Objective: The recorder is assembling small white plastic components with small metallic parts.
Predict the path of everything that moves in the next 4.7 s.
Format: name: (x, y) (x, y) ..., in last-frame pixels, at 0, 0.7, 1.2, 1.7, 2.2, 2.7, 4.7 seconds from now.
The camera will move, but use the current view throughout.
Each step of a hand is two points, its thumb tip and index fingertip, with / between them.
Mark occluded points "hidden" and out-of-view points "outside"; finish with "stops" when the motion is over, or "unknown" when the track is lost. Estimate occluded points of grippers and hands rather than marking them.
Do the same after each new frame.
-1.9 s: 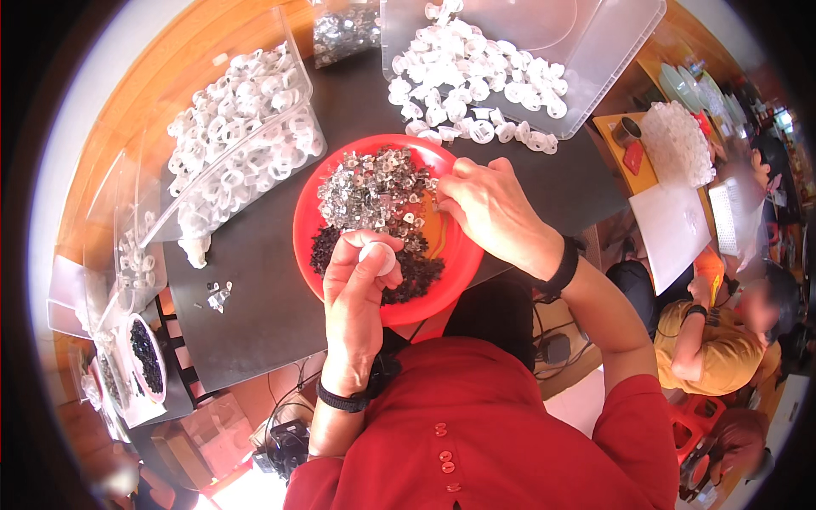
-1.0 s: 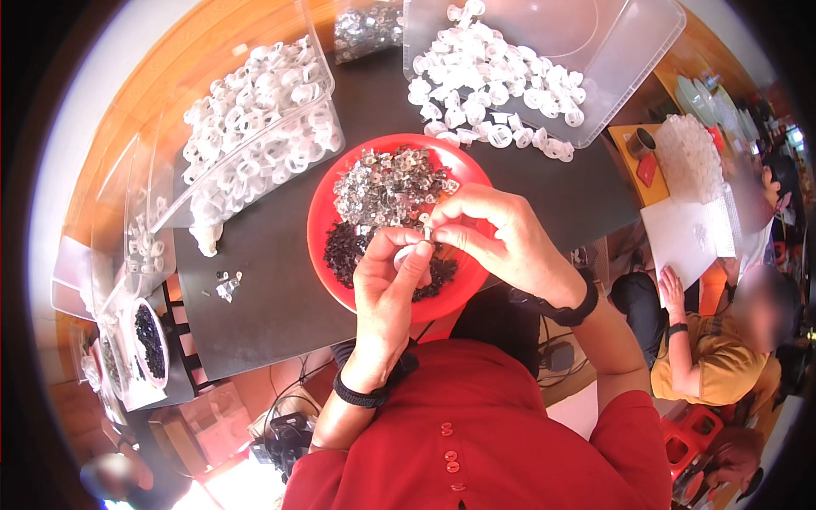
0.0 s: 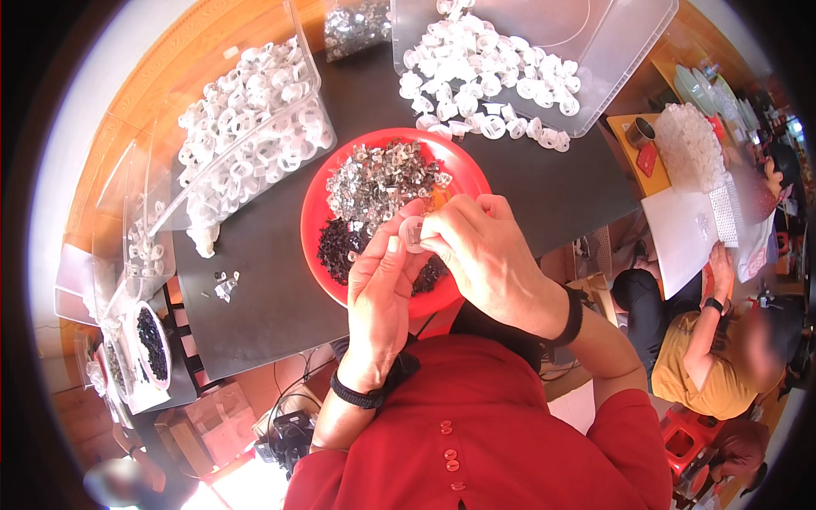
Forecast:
white round plastic component: (413, 235) (419, 231) (410, 232) (351, 246) (318, 279) (285, 280) (332, 297)
left hand: (393, 235)/(414, 204) (405, 238)/(417, 198) (403, 238)/(415, 206) (336, 252)/(344, 208) (310, 295)/(306, 241) (284, 294)/(277, 251) (332, 297)/(338, 276)
right hand: (433, 241)/(428, 233) (438, 231)/(440, 223) (429, 237)/(428, 227) (695, 370)/(651, 373) (623, 476)/(592, 473) (623, 451)/(599, 461) (457, 200)/(459, 201)

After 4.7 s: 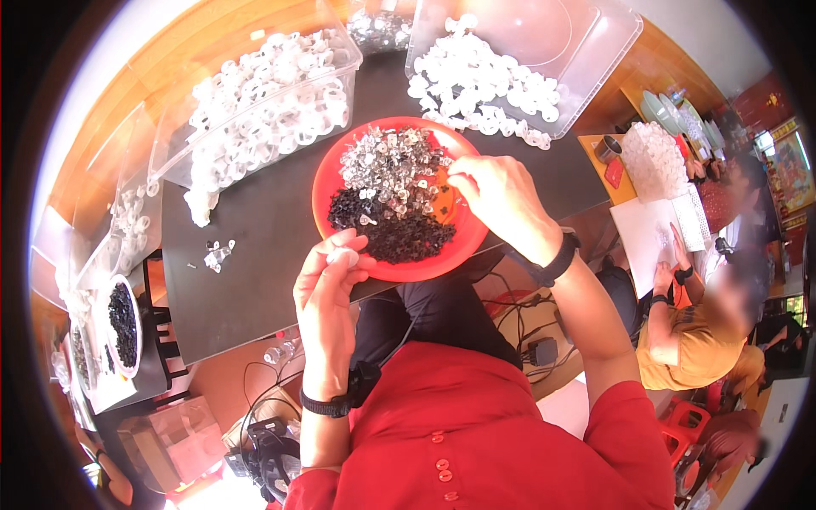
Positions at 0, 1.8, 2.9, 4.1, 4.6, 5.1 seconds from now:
white round plastic component: (343, 258) (401, 207) (406, 184) (407, 60) hidden hidden
white round plastic component: (488, 124) (488, 124) (488, 124) hidden (491, 127) (452, 164)
left hand: (344, 256)/(351, 237) (393, 194)/(405, 195) (396, 191)/(402, 172) (396, 202)/(417, 196) (382, 204)/(401, 197) (421, 202)/(417, 175)
right hand: (463, 179)/(463, 181) (427, 193)/(425, 182) (421, 190)/(425, 177) (414, 72)/(413, 67) (505, 130)/(504, 123) (467, 162)/(459, 169)

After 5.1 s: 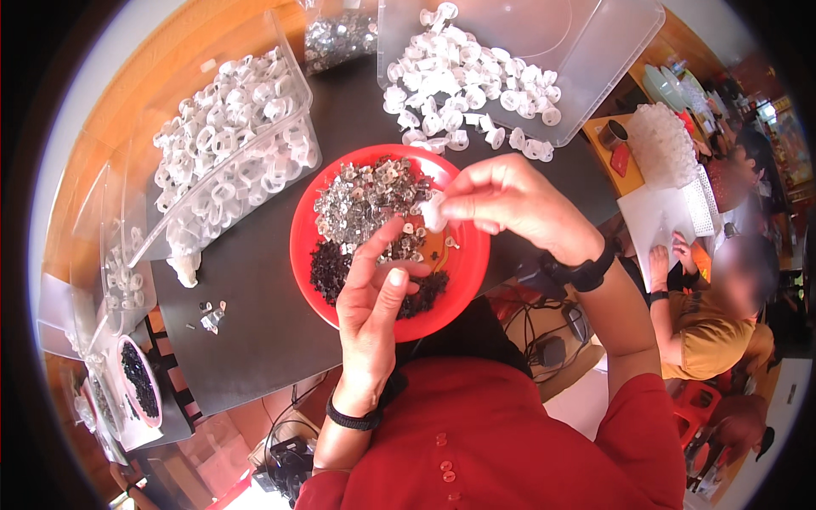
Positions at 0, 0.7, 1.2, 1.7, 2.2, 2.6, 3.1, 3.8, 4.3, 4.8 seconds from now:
white round plastic component: (433, 212) (390, 269) (393, 286) (385, 293) (371, 286) (361, 281) (382, 276) (417, 268) (418, 268) (421, 261)
left hand: (401, 271)/(396, 227) (370, 269)/(382, 239) (366, 264)/(388, 252) (363, 269)/(374, 249) (358, 292)/(366, 268) (355, 309)/(349, 249) (365, 267)/(374, 249) (387, 259)/(421, 240) (385, 261)/(406, 242) (407, 269)/(414, 244)
right hand: (451, 208)/(443, 213) (451, 240)/(459, 236) (414, 253)/(420, 241) (404, 273)/(411, 257) (398, 277)/(398, 272) (409, 281)/(410, 272) (421, 288)/(429, 272) (440, 274)/(441, 269) (447, 280)/(445, 263) (439, 253)/(433, 249)

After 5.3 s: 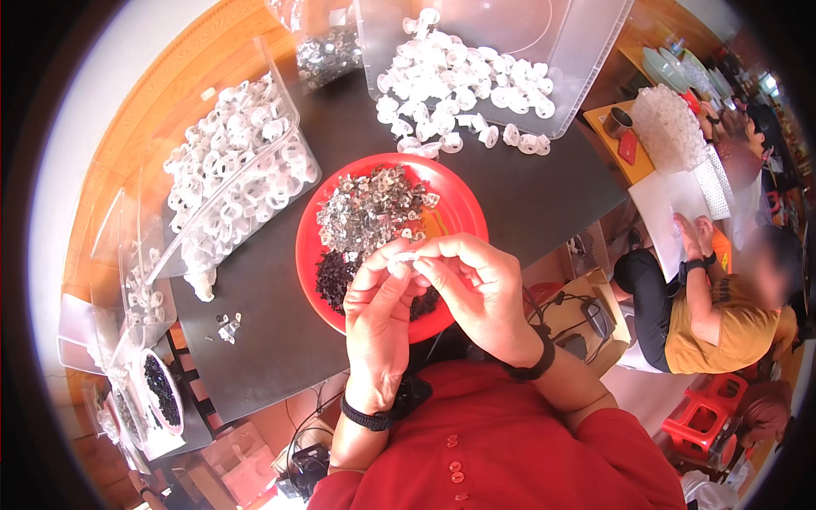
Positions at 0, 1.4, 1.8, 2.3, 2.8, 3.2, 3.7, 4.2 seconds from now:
white round plastic component: (404, 259) (361, 266) (361, 267) (363, 271) (409, 288) (410, 288) (404, 292) (407, 273)
tiny black insert: hidden (438, 253) (438, 255) (430, 262) (419, 270) (416, 271) (411, 278) (417, 267)
left hand: (398, 269)/(401, 244) (346, 278)/(353, 245) (345, 273)/(349, 243) (348, 277)/(355, 251) (406, 276)/(415, 264) (406, 277)/(410, 265) (402, 281)/(405, 270) (384, 275)/(400, 247)
right hand: (426, 264)/(426, 254) (460, 250)/(455, 246) (456, 256)/(449, 255) (449, 252)/(451, 250) (432, 267)/(434, 260) (436, 269)/(433, 262) (426, 278)/(429, 279) (436, 272)/(440, 267)

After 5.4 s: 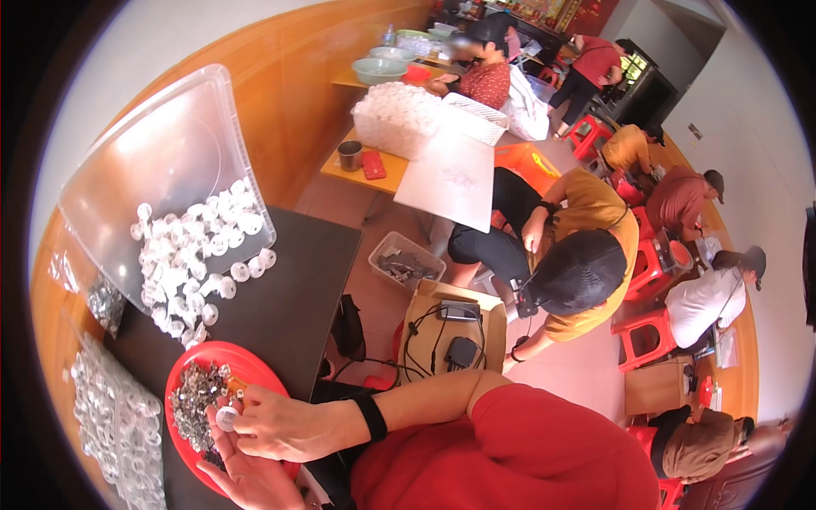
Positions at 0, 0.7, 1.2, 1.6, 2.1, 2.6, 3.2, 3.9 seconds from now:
white round plastic component: (228, 418) hidden hidden hidden (223, 421) (206, 392) (216, 379) (205, 382)
left hand: (201, 461)/(215, 408) (220, 448)/(216, 420) (200, 427)/(203, 392) (206, 419)/(210, 384) (202, 411)/(206, 379) (184, 403)/(198, 364) (199, 393)/(203, 358) (192, 393)/(200, 356)
right hand: (255, 452)/(256, 445) (239, 439)/(250, 432) (239, 422)/(241, 414) (226, 429)/(223, 414) (236, 417)/(235, 399) (223, 391)/(230, 386) (238, 372)/(234, 361) (227, 392)/(215, 382)

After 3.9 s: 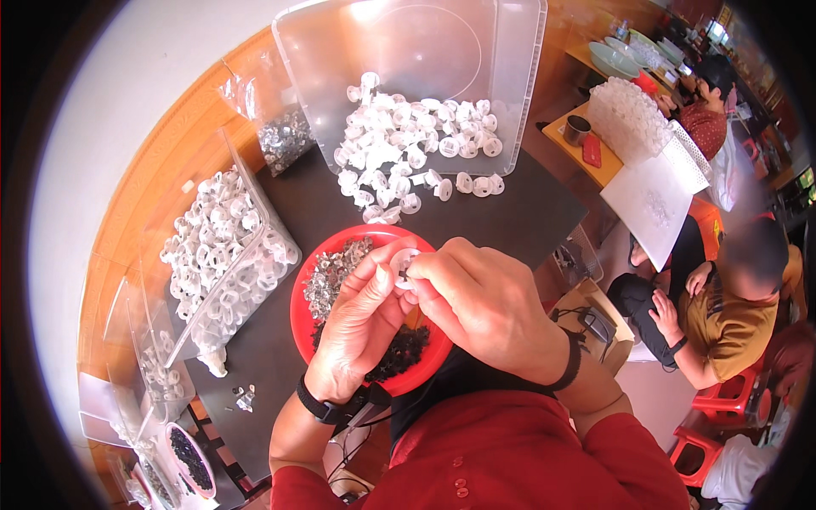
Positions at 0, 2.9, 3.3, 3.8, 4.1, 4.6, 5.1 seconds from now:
white round plastic component: (495, 185) (495, 185) (495, 185) (495, 185) (496, 184) (479, 193) (479, 202)
left hand: (382, 270)/(405, 239) (311, 239)/(360, 225) (244, 235)/(290, 216) (215, 239)/(256, 210) (199, 251)/(235, 218) (211, 246)/(249, 216) (313, 248)/(346, 227)

